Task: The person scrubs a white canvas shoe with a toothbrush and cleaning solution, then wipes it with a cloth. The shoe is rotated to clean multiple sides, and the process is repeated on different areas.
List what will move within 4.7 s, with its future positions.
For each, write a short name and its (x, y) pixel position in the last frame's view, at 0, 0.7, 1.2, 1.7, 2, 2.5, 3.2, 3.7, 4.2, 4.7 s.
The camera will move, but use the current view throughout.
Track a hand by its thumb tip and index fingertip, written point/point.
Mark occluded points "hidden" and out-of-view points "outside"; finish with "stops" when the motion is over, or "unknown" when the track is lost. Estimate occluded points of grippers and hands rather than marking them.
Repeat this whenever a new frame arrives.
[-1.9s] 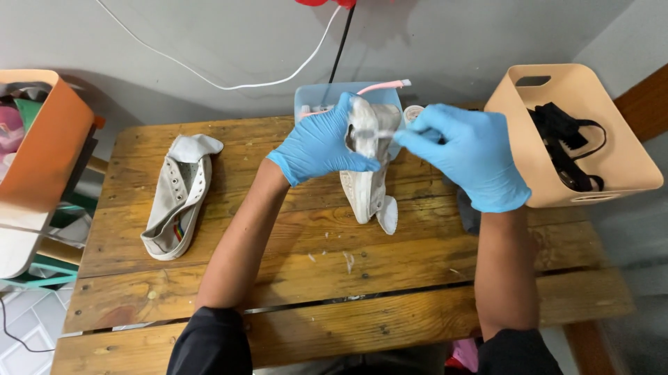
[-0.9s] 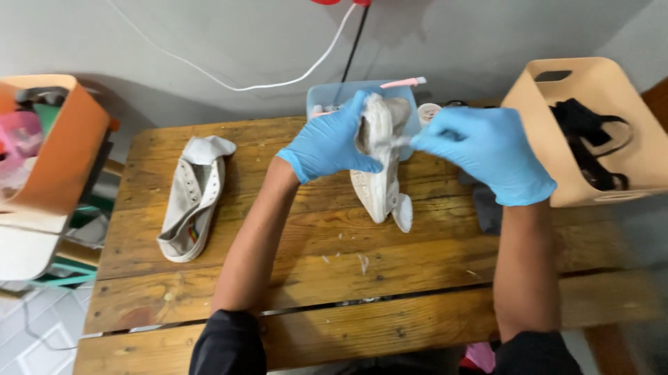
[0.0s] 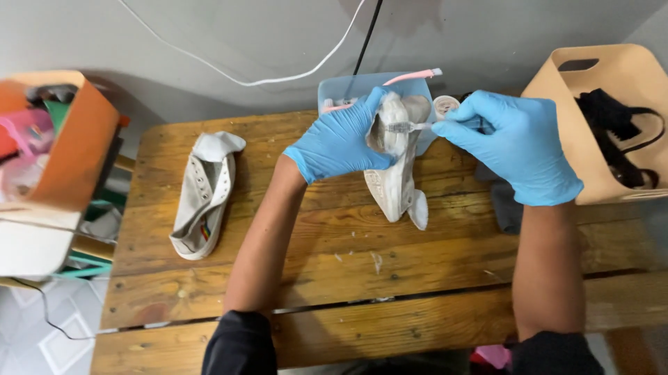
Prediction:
white canvas shoe: (396, 156) (390, 153) (389, 153) (389, 152) (389, 151) (386, 149) (379, 151) (381, 154) stops
clear-handled toothbrush: (426, 126) (417, 116) (411, 120) (419, 138) (418, 142) (413, 149) (403, 132) (409, 123) (401, 138) (403, 137)
left hand: (394, 157)/(395, 106) (390, 160)/(389, 96) (385, 162)/(380, 104) (386, 167)/(384, 107) (386, 162)/(386, 102) (381, 167)/(379, 97) (371, 102)/(371, 81) (371, 110)/(372, 81) (364, 112)/(365, 79) (366, 107)/(372, 87)
right hand: (433, 131)/(454, 133) (427, 123)/(452, 131) (427, 114)/(443, 116) (433, 122)/(446, 119) (434, 133)/(440, 125) (430, 138)/(437, 131) (415, 126)/(431, 128) (416, 125)/(433, 126) (403, 139)/(423, 134) (411, 138)/(429, 141)

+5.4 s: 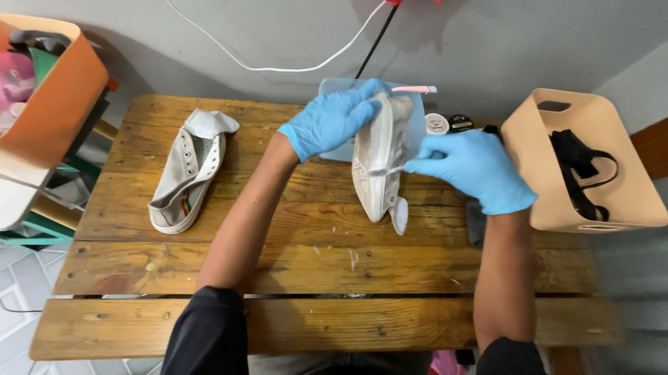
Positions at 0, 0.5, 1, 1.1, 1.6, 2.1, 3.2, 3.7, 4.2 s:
clear-handled toothbrush: (403, 168) (413, 142) (413, 144) (425, 137) (434, 137) (447, 104) (465, 120) (424, 137) (411, 131)
left hand: (380, 109)/(383, 85) (378, 108)/(383, 82) (374, 115)/(386, 86) (370, 121)/(385, 93) (378, 145)/(404, 117) (387, 168)/(387, 123) (391, 62)/(420, 74) (389, 56)/(438, 87) (384, 52)/(399, 91)
right hand: (411, 158)/(430, 160) (425, 148)/(440, 149) (425, 146)/(440, 146) (439, 136)/(457, 139) (448, 136)/(459, 147) (454, 118)/(459, 124) (482, 123)/(486, 122) (440, 134)/(446, 143) (439, 126)/(443, 136)

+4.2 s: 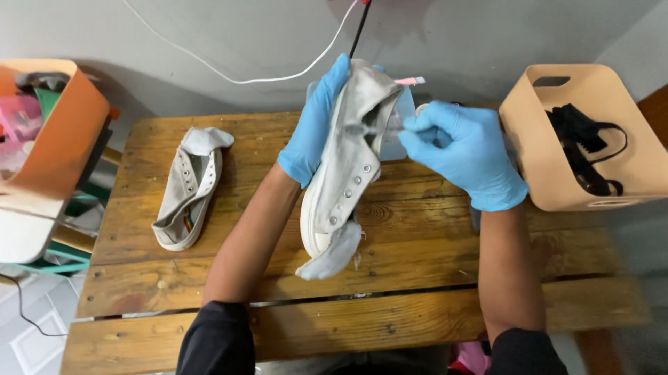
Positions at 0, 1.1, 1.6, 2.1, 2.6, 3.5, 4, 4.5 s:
white canvas shoe: (347, 158) (361, 98) (372, 112) (375, 126) (381, 134) (387, 130) stops
clear-handled toothbrush: (388, 129) (395, 122) (401, 137) (416, 118) (416, 148) (435, 109) (424, 117) (420, 124)
left hand: (346, 57)/(368, 92) (372, 112)/(343, 53) (374, 126)/(368, 63) (377, 137)/(383, 84) (381, 140)/(385, 109) (386, 144)/(395, 98) (390, 148)/(390, 93) (391, 140)/(386, 83)
right hand: (416, 122)/(420, 132) (414, 133)/(419, 146) (424, 136)/(431, 150) (435, 131)/(442, 143) (438, 131)/(446, 143) (454, 114)/(469, 133) (443, 124)/(449, 130) (436, 124)/(448, 131)

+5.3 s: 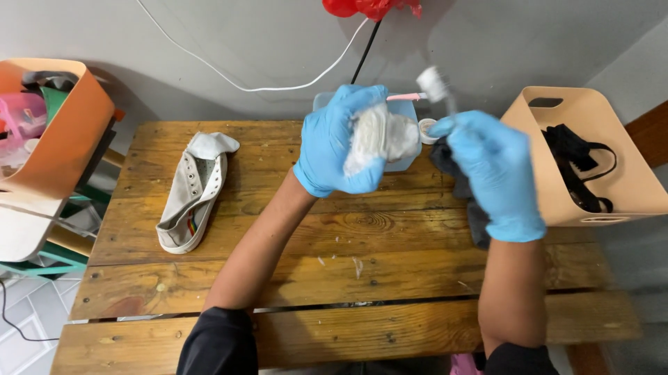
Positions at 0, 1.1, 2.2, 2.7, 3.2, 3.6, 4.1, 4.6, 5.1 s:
white canvas shoe: (380, 138) (375, 156) (368, 163) (357, 177) (361, 179) (365, 172) (361, 174) (332, 130) (345, 147)
clear-handled toothbrush: (449, 104) (424, 141) (422, 137) (418, 109) (421, 124) (418, 111) (410, 124) (395, 127) (413, 123)
left hand: (389, 167)/(374, 92) (351, 110)/(367, 74) (356, 85)/(374, 91) (357, 74)/(389, 109) (350, 72)/(378, 93) (348, 72)/(373, 85) (362, 76)/(373, 82) (288, 48)/(312, 34) (333, 49)/(371, 53)
right hand: (449, 128)/(441, 129) (446, 137)/(445, 159) (463, 128)/(450, 139) (446, 124)/(444, 148) (451, 116)/(450, 141) (444, 117)/(441, 139) (432, 124)/(433, 141) (418, 130)/(416, 135) (418, 122)/(414, 118)

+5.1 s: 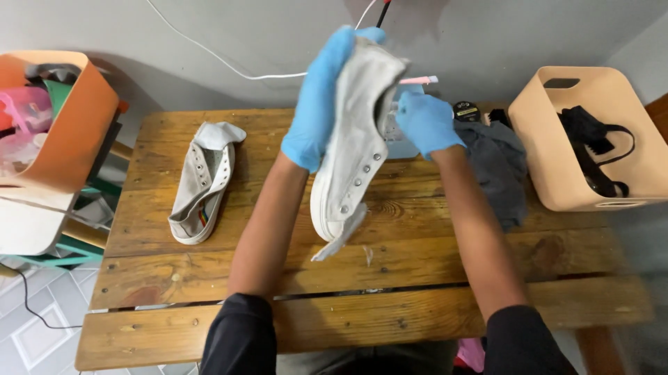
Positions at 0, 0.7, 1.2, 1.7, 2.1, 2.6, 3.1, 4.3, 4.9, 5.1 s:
white canvas shoe: (354, 138) (373, 145) (375, 154) (385, 146) (401, 142) (380, 152) (381, 163) (402, 139) (394, 148) (388, 157)
clear-handled toothbrush: (423, 109) (470, 100) (419, 130) (447, 82) (476, 76) (435, 134) (437, 103) (474, 81) (436, 127) (429, 135)
left hand: (341, 31)/(382, 34) (378, 35)/(400, 65) (385, 45)/(415, 61) (378, 43)/(408, 45) (410, 67)/(417, 48) (391, 49)/(397, 67) (388, 53)/(422, 63) (406, 74)/(411, 44) (395, 64)/(402, 47) (394, 60)/(412, 52)
right hand: (427, 107)/(423, 103) (488, 104)/(495, 102) (447, 119)/(451, 123) (459, 106)/(453, 100) (440, 110)/(462, 135) (446, 125)/(453, 136) (439, 113)/(452, 138) (442, 106)/(462, 131) (456, 119)/(453, 135) (448, 116)/(466, 144)

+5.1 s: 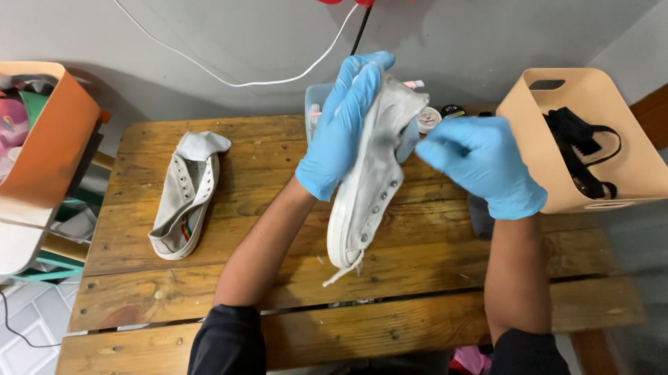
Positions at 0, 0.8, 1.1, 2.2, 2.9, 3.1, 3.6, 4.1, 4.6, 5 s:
white canvas shoe: (372, 169) (360, 169) (364, 168) (372, 147) (387, 172) (380, 174) (350, 162) (345, 156) (349, 166) (348, 162)
clear-handled toothbrush: (413, 144) (397, 149) (418, 120) (432, 86) (459, 82) (454, 91) (377, 170) (373, 190) (382, 155) (397, 135)
left hand: (372, 72)/(391, 63) (359, 63)/(393, 65) (360, 65)/(385, 59) (362, 76)/(362, 41) (401, 114)/(405, 86) (389, 97)/(399, 92) (367, 67)/(366, 78) (362, 56)/(359, 72) (376, 69)/(386, 89) (383, 66)/(394, 88)
right hand: (431, 124)/(450, 152) (416, 134)/(450, 156) (436, 127)/(456, 153) (438, 103)/(428, 136) (434, 115)/(454, 145) (440, 111)/(446, 148) (388, 161)/(398, 165) (390, 177)/(392, 177) (397, 148)/(408, 158) (414, 131)/(427, 151)

